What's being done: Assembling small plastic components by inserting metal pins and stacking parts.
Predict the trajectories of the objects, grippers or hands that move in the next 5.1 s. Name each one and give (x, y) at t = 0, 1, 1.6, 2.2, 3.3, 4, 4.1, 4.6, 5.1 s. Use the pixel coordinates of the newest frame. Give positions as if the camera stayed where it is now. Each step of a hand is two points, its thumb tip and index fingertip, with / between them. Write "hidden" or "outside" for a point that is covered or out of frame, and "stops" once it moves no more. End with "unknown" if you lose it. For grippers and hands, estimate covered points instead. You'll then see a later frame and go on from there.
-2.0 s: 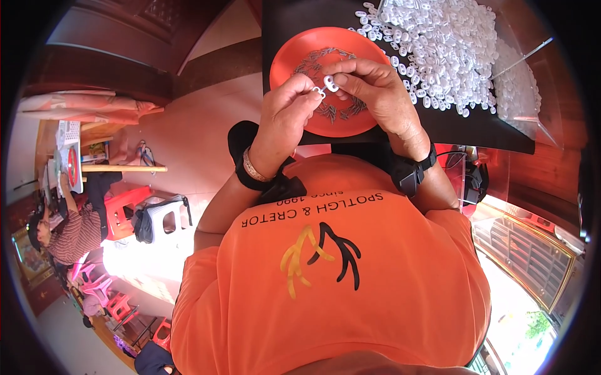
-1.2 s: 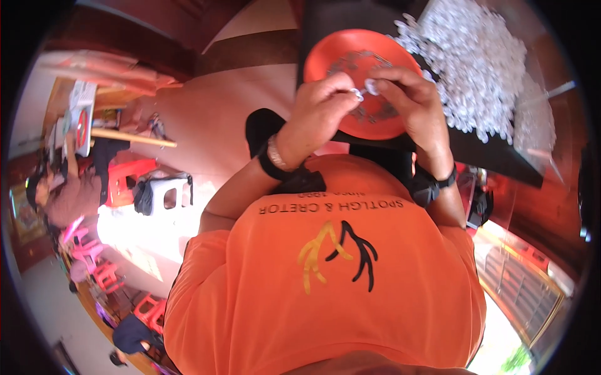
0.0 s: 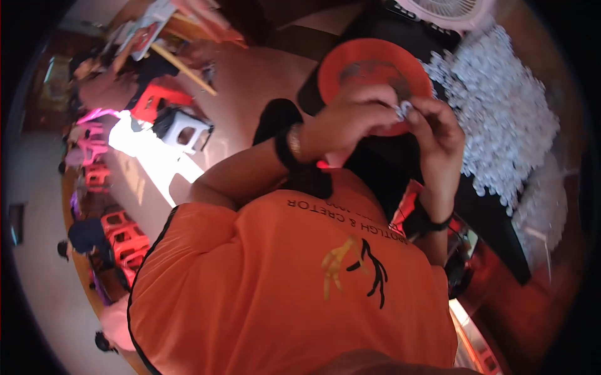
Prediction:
white plastic double-ring piece: (398, 112) (362, 84) (363, 84) (364, 89) (362, 88) (360, 96) stops
white oval plastic piece: (406, 108) (374, 74) (375, 77) (372, 80) (366, 82) (364, 91) stops
left hand: (396, 116)/(393, 125) (357, 81)/(353, 95) (359, 81)/(355, 92) (360, 87)/(356, 96) (359, 85)/(356, 97) (359, 80)/(365, 96) (357, 80)/(362, 96) (358, 83)/(361, 102) (353, 78)/(350, 97)
right hand: (413, 114)/(413, 103) (384, 78)/(382, 69) (383, 80)/(381, 74) (379, 85)/(378, 78) (362, 95)/(368, 81) (350, 100)/(363, 79) (348, 102)/(361, 81) (350, 99)/(359, 85) (348, 97)/(357, 85)

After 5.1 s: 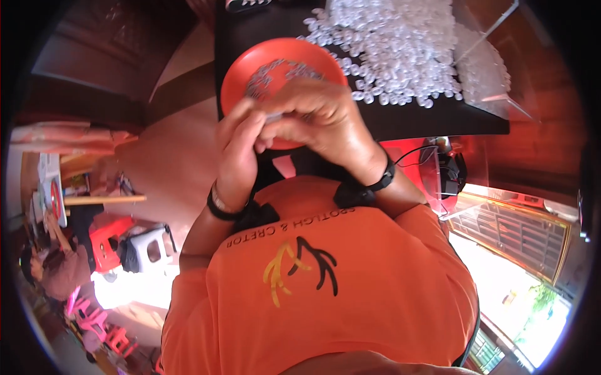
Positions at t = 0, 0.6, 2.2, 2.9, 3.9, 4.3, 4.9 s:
white oval plastic piece: (273, 116) (280, 114) hidden (282, 131) hidden hidden hidden
left hand: (254, 111)/(265, 128) (266, 110)/(276, 123) (269, 125)/(269, 137) (268, 123)/(270, 135) (269, 121)/(266, 137) (269, 120)/(266, 135) (269, 119)/(266, 131)
right hand: (267, 134)/(265, 117) (272, 130)/(276, 110) (281, 139)/(291, 127) (283, 141)/(292, 128) (369, 78)/(368, 74) (362, 80)/(365, 74) (350, 73)/(351, 70)

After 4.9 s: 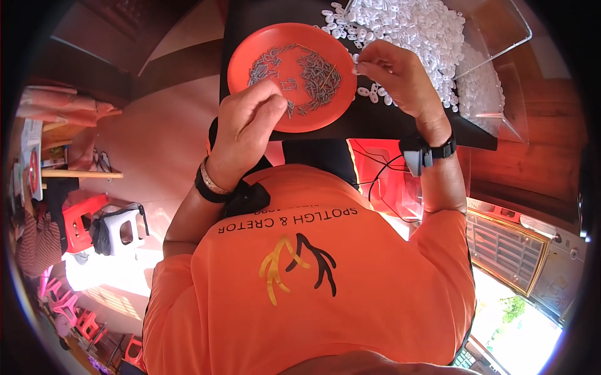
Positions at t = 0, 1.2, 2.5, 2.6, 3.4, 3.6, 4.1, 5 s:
white plastic double-ring piece: (356, 68) (251, 90) (283, 89) (283, 90) (279, 92) (278, 93) (275, 95) (261, 89)
white oval plastic piece: hidden hidden hidden hidden hidden hidden (359, 53) (270, 85)
small metal pin: hidden hidden (288, 83) hidden hidden hidden (283, 89) (272, 86)
left hand: (281, 99)/(274, 111) (249, 95)/(245, 103) (281, 91)/(282, 103) (281, 92)/(282, 105) (280, 99)/(275, 113) (285, 98)/(281, 112) (272, 95)/(272, 112) (259, 89)/(268, 100)
right hand: (362, 69)/(363, 66) (290, 77)/(287, 71) (292, 74)/(289, 83) (290, 76)/(289, 87) (283, 92)/(290, 95) (284, 99)/(290, 97) (358, 56)/(361, 49) (280, 87)/(277, 85)

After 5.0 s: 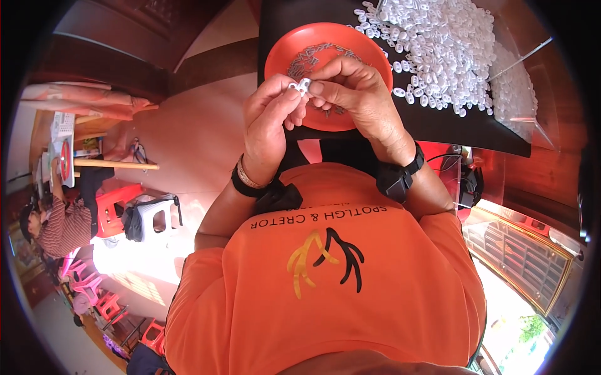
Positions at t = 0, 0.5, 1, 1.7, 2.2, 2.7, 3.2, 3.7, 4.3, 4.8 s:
white plastic double-ring piece: (296, 88) (296, 90) (300, 91) (306, 94) (311, 95) (320, 108) (320, 104) (319, 106) hidden hidden
white oval plastic piece: (304, 84) (309, 76) (308, 79) (308, 86) (312, 87) (322, 101) (321, 99) (320, 104) hidden hidden
left hand: (293, 88)/(303, 99) (293, 92)/(297, 106) (297, 92)/(301, 108) (305, 94)/(309, 108) (304, 94)/(311, 106) (310, 92)/(318, 107) (307, 92)/(313, 109) (302, 94)/(315, 107) (308, 94)/(318, 110) (293, 92)/(306, 103)
right hand: (314, 87)/(311, 84) (321, 76)/(316, 70) (317, 83)/(315, 76) (318, 92)/(316, 87) (313, 107)/(316, 87) (324, 115)/(326, 94) (316, 110)/(321, 93) (313, 115)/(319, 100) (320, 121)/(325, 99) (421, 67)/(427, 52)

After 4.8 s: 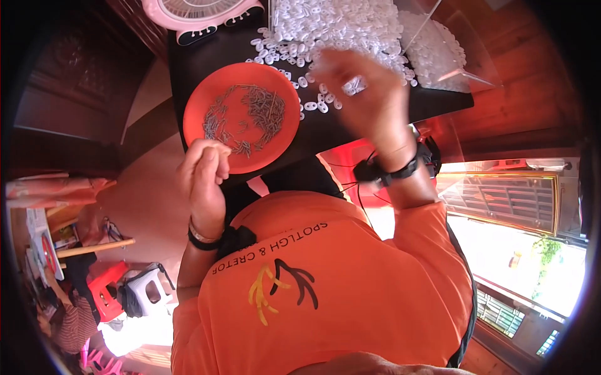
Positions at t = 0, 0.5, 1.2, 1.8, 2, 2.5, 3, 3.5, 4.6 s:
white plastic double-ring piece: hidden hidden hidden (296, 69) (275, 95) (208, 129) (201, 140) (205, 140) (221, 134)
left hand: (209, 148)/(226, 152) (203, 145)/(217, 150) (220, 148)/(232, 155) (223, 144)/(235, 154) (239, 138)/(244, 139) (207, 132)/(220, 143) (201, 143)/(210, 160) (204, 141)/(215, 156) (217, 138)/(234, 144)
right hand: (318, 77)/(319, 60) (363, 61)/(361, 54) (301, 76)/(303, 70) (303, 70)/(308, 63) (283, 98)/(289, 92) (259, 101)/(253, 98) (253, 120)/(252, 117) (261, 100)/(255, 96) (241, 136)/(233, 134)

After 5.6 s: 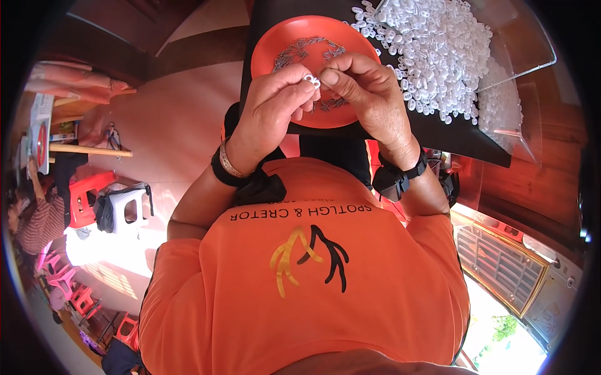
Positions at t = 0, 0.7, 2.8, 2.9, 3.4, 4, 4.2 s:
white plastic double-ring piece: (312, 82) (312, 85) (299, 83) (308, 89) (296, 82) (298, 89) (302, 89)
white oval plastic piece: hidden hidden (395, 49) (386, 43) (315, 83) (314, 93) hidden
small metal pin: (318, 76) (319, 79) (305, 79) (314, 84) (300, 76) (302, 82) (306, 82)
left hand: (311, 82)/(315, 99) (310, 85)/(311, 104) (297, 85)/(299, 103) (302, 87)/(306, 105) (288, 83)/(305, 97) (290, 88)/(306, 101) (294, 89)/(310, 104)
right hand: (328, 74)/(321, 75) (328, 75)/(323, 78) (395, 59)/(393, 48) (393, 52)/(386, 43) (330, 84)/(319, 75) (324, 94)/(314, 84) (328, 90)/(322, 90)

